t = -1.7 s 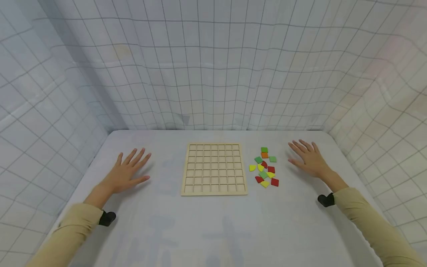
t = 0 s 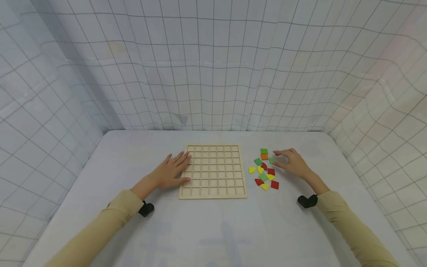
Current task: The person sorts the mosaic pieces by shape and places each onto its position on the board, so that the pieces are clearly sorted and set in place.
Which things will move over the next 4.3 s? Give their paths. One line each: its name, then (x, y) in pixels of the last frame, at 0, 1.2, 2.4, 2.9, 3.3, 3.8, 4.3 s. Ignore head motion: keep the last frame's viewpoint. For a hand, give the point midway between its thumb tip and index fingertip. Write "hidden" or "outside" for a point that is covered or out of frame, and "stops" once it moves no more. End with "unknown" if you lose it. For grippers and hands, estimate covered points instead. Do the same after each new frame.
light green square tile: (272, 160) (272, 161) (272, 157) (266, 153) (259, 152) (249, 150) (241, 148)
right hand: (267, 159) (266, 162) (267, 159) (261, 154) (253, 153) (243, 151) (235, 149)

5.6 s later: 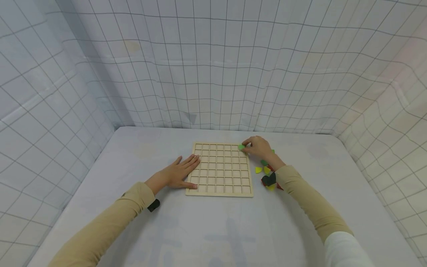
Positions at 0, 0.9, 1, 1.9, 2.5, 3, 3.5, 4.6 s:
right hand: (235, 147) (240, 147) (242, 147) (260, 149) (266, 152) (266, 156) (265, 157) (266, 159)

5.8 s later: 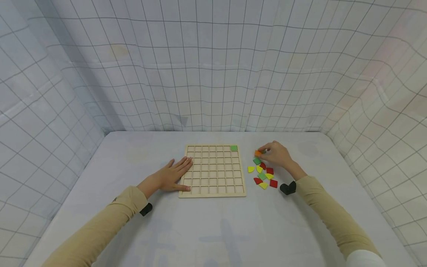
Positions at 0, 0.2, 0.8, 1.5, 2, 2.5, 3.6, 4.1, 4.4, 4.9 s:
orange square tile: (258, 154) (255, 153) (245, 151) (235, 148) (231, 147) (228, 147) stops
right hand: (251, 154) (248, 153) (239, 151) (229, 149) (224, 148) stops

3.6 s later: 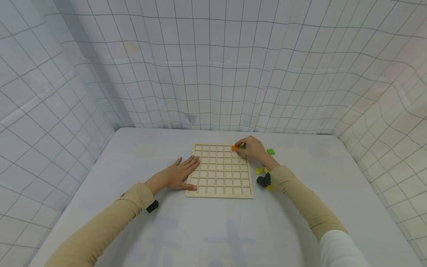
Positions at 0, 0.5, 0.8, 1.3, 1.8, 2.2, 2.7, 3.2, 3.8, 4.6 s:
right hand: (228, 149) (228, 148) (228, 148) (229, 149) (230, 148) (234, 147) (245, 146) (255, 148) (264, 150) (264, 152)

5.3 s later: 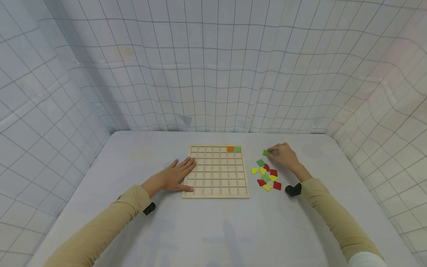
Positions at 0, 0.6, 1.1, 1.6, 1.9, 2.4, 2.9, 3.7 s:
bright green square tile: (266, 153) (267, 154) (265, 152) (260, 151) (256, 150) (247, 150) (239, 149) (229, 148)
right hand: (262, 154) (262, 154) (261, 153) (255, 152) (250, 151) (241, 151) (234, 149) (223, 149)

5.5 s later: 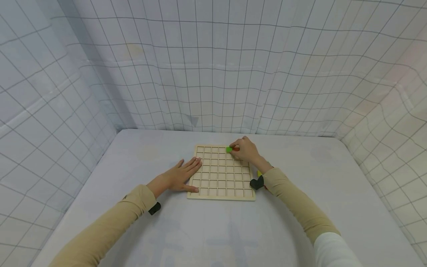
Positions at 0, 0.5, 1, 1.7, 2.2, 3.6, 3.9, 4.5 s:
right hand: (223, 150) (226, 149) (232, 149) (246, 150) (255, 154) (261, 163) stops

